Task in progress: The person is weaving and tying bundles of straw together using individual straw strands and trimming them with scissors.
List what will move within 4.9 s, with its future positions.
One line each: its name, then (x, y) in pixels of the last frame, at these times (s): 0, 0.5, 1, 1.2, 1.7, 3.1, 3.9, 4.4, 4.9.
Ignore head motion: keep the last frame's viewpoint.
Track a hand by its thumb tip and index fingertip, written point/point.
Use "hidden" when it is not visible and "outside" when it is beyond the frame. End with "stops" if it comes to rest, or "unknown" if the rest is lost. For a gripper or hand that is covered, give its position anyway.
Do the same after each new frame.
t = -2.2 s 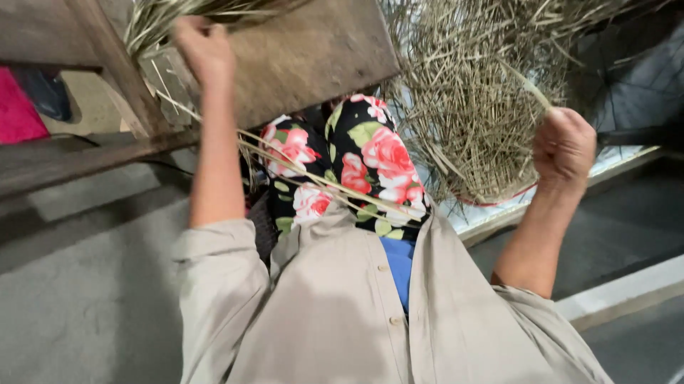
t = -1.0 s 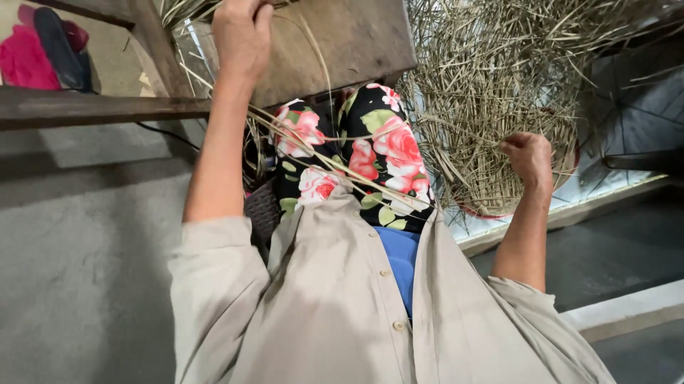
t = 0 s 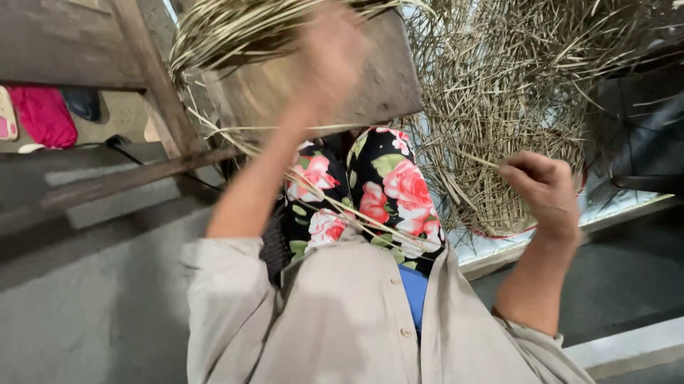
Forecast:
single straw strand: (470, 158) (448, 187) (435, 210) (438, 196) (430, 219) (403, 234) (376, 184) (349, 192) (362, 197)
left hand: (359, 23)/(355, 28) (445, 190)/(444, 186) (384, 164)/(386, 175) (339, 135)/(345, 146) (421, 216)/(418, 218) (385, 205)/(386, 203) (298, 181)/(302, 204) (396, 205)/(391, 201) (345, 201)/(340, 206)
right hand: (491, 170)/(497, 165) (453, 191)/(451, 192) (470, 250)/(471, 256) (523, 255)/(524, 260) (433, 227)/(435, 230) (429, 221)/(429, 214) (458, 194)/(450, 192) (406, 216)/(399, 213) (435, 190)/(426, 186)

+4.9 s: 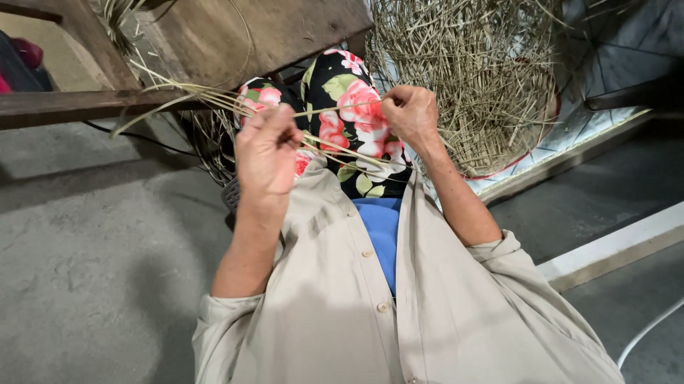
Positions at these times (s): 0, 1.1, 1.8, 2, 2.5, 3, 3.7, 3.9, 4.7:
single straw strand: (310, 112) (280, 109) (291, 131) (288, 131) (300, 114) (294, 114) (295, 107) (262, 116) hidden
small bunch of split straw strands: (305, 139) (305, 139) (305, 139) (305, 139) (305, 139) (305, 139) (305, 139) (305, 139) (285, 141)
left hand: (285, 107)/(281, 113) (314, 109)/(308, 116) (338, 119)/(341, 128) (340, 114)/(345, 121) (207, 40)/(214, 57) (180, 38)/(178, 47) (130, 43)/(133, 41) unknown
right hand: (389, 102)/(380, 101) (373, 121)/(367, 112) (339, 138)/(343, 134) (338, 152)/(340, 149) (413, 158)/(407, 151) (451, 165)/(448, 162) (459, 152)/(456, 146) (409, 164)/(402, 149) (402, 118)/(396, 117)

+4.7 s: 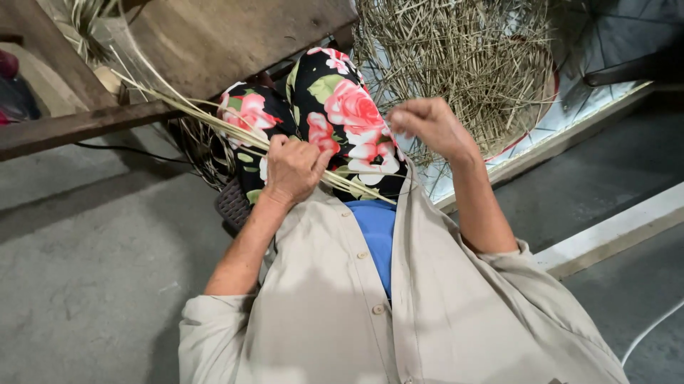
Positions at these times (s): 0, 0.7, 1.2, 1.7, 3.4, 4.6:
single straw strand: hidden hidden outside (213, 36) outside (353, 128)
small bunch of split straw strands: (273, 148) (263, 131) (267, 138) (286, 156) stops
left hand: (334, 153)/(312, 162) (328, 131)/(320, 137) (323, 129)/(318, 132) (229, 54)/(234, 55) (205, 41)/(216, 42) (317, 109)/(314, 116)
right hand: (392, 119)/(385, 117) outside outside (247, 56)/(257, 55) outside (395, 145)/(394, 150)

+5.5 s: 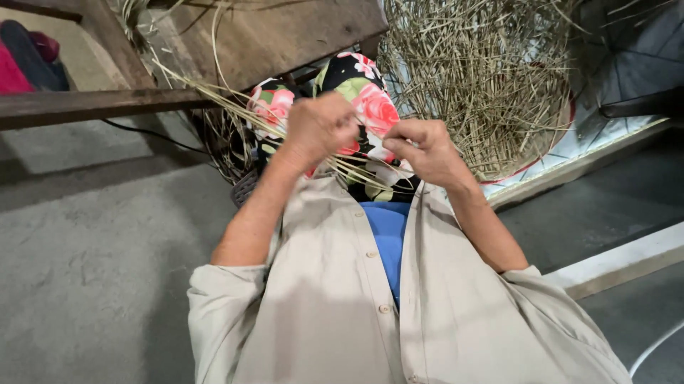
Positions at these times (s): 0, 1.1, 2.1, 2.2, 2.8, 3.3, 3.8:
single straw strand: (372, 132) (330, 102) (352, 70) (342, 83) (322, 109) (274, 99) (307, 103)
left hand: (346, 117)/(350, 123) (353, 113)/(346, 113) (313, 98)/(315, 84) (365, 112)/(358, 107) (306, 102)/(294, 109) (187, 92)/(183, 104) (344, 115)/(343, 115)
right hand: (386, 142)/(389, 149) (364, 117)/(359, 111) (397, 109)/(391, 105) (381, 114)/(374, 111) (400, 109)/(392, 106) (463, 90)/(460, 87) (348, 139)/(348, 133)

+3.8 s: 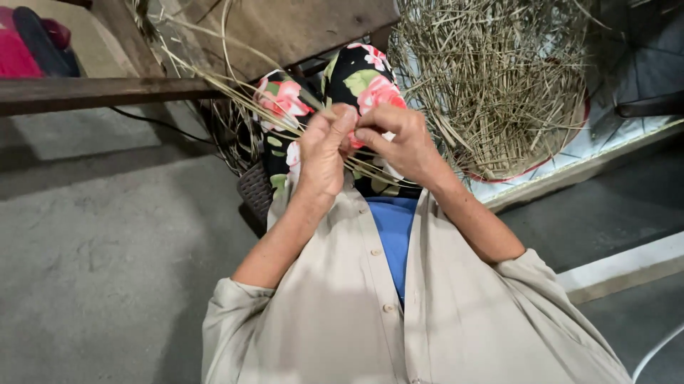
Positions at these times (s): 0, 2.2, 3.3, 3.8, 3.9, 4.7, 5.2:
single straw strand: (310, 99) (296, 102) hidden hidden hidden hidden hidden
single straw strand: hidden hidden hidden outside outside (336, 42) (319, 33)
small bunch of split straw strands: (289, 127) (289, 127) (310, 121) (313, 126) (309, 124) (311, 138) (311, 138)
left hand: (348, 112)/(347, 112) (252, 34)/(236, 26) (362, 147)/(341, 154) (359, 148)/(339, 153) (360, 146)/(340, 151) (349, 116)/(353, 104) (338, 87)/(339, 92)
right hand: (351, 136)/(350, 130) (480, 177)/(482, 177) (361, 6)/outside (296, 14)/(299, 12) outside/(304, 10) (360, 114)/(366, 115) (387, 119)/(381, 123)

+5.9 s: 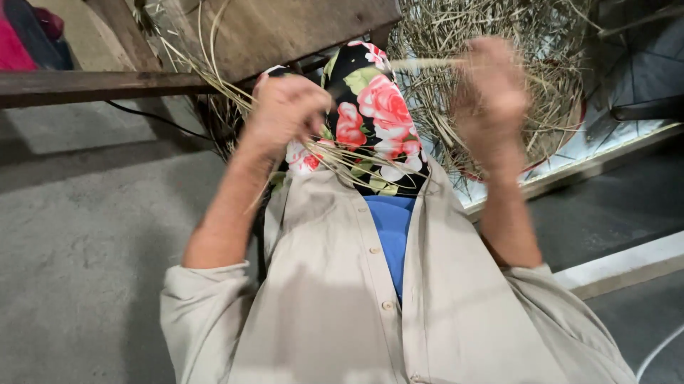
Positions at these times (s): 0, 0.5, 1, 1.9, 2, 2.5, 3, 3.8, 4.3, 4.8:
single straw strand: (411, 64) (361, 125) (355, 63) (344, 96) (338, 95) (305, 95) (311, 116) (315, 95) (314, 91) (327, 90)
left hand: (330, 102)/(333, 106) (350, 131)/(355, 145) (234, 66)/(255, 58) (260, 77)/(254, 90) (233, 77)/(226, 86) (331, 102)/(321, 111) (309, 67)/(311, 73) outside outside/(166, 21) (179, 8)/outside
right hand: (469, 71)/(462, 52) (371, 118)/(366, 114) (392, 111)/(387, 110) (421, 103)/(414, 100) (436, 102)/(428, 98) (347, 124)/(333, 104) (357, 152)/(355, 149) (452, 175)/(452, 182) (461, 166)/(461, 168) (413, 153)/(408, 136)

